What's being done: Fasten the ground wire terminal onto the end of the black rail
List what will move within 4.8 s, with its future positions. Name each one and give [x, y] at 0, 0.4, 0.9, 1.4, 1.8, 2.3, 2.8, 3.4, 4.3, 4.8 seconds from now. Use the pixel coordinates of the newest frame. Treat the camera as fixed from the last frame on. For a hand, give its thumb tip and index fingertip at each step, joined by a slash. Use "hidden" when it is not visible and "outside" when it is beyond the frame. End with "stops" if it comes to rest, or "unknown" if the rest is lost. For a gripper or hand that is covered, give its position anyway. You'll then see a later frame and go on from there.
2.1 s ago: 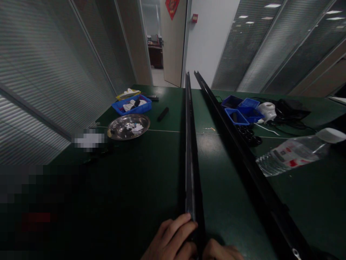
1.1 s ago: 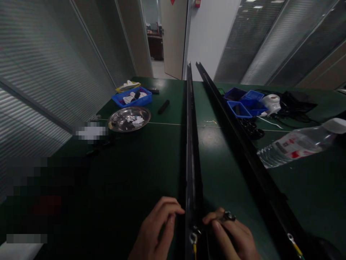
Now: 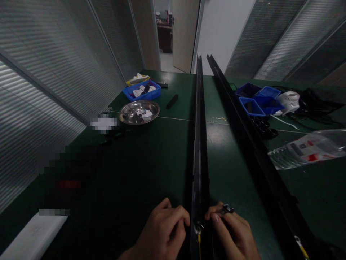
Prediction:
small metal wrench: [224, 210] [224, 209] [224, 210] [222, 209] [223, 209] [224, 217] [225, 228] [223, 229] [218, 217] [229, 209]
left hand: [180, 220]/[188, 231] [180, 220]/[188, 231] [183, 227]/[196, 230] [192, 233]/[203, 226] [192, 232]/[203, 224] [192, 230]/[200, 228] [189, 233]/[193, 235] [188, 229]/[193, 235] [182, 226]/[194, 232] [185, 225]/[202, 221]
right hand: [212, 218]/[206, 222] [214, 219]/[208, 220] [214, 218]/[208, 220] [214, 219]/[206, 221] [214, 217]/[206, 221] [216, 222]/[207, 230] [220, 233]/[207, 240] [218, 231]/[205, 237] [213, 224]/[202, 226] [217, 213]/[210, 216]

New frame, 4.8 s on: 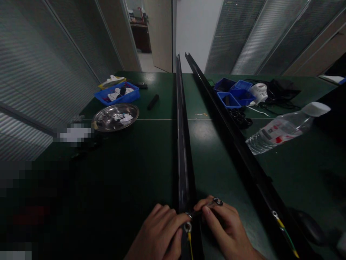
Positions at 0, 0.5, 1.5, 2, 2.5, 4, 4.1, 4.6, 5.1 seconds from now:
small metal wrench: [214, 203] [213, 209] [214, 217] [214, 222] [214, 234] [214, 219] [214, 218] [217, 217] [215, 221]
left hand: [174, 229]/[190, 221] [177, 232]/[191, 224] [178, 232]/[192, 227] [178, 232]/[190, 229] [179, 235]/[190, 231] [182, 236]/[193, 226] [182, 235]/[193, 225] [182, 235]/[194, 221] [180, 235]/[192, 224]
right hand: [203, 210]/[196, 214] [202, 217]/[197, 224] [205, 224]/[196, 230] [206, 229]/[196, 234] [207, 240]/[195, 247] [204, 226]/[195, 230] [204, 225]/[195, 229] [204, 224]/[197, 228] [202, 227]/[196, 227]

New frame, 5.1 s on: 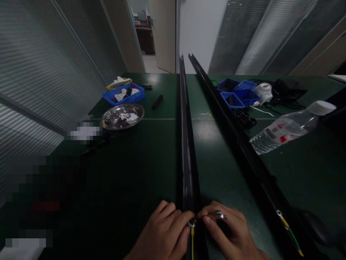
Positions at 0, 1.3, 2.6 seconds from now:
small metal wrench: [218, 215] [220, 225] [222, 226]
right hand: [205, 220]/[200, 221] [204, 228]/[202, 228] [206, 226]/[199, 227]

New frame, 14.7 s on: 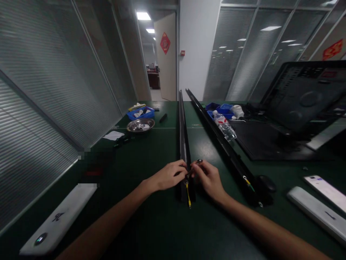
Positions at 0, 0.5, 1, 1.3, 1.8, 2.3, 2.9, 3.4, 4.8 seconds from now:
small metal wrench: [199, 162] [199, 166] [198, 168] [200, 167] [198, 166] [198, 167] [197, 167] [196, 168] [195, 172]
right hand: [194, 167]/[192, 170] [194, 174]/[193, 175] [193, 174]/[193, 177] [195, 172]/[192, 175] [194, 174]/[193, 178] [194, 174]/[194, 179] [193, 175]/[194, 181] [193, 176]/[191, 180] [193, 178]/[190, 181]

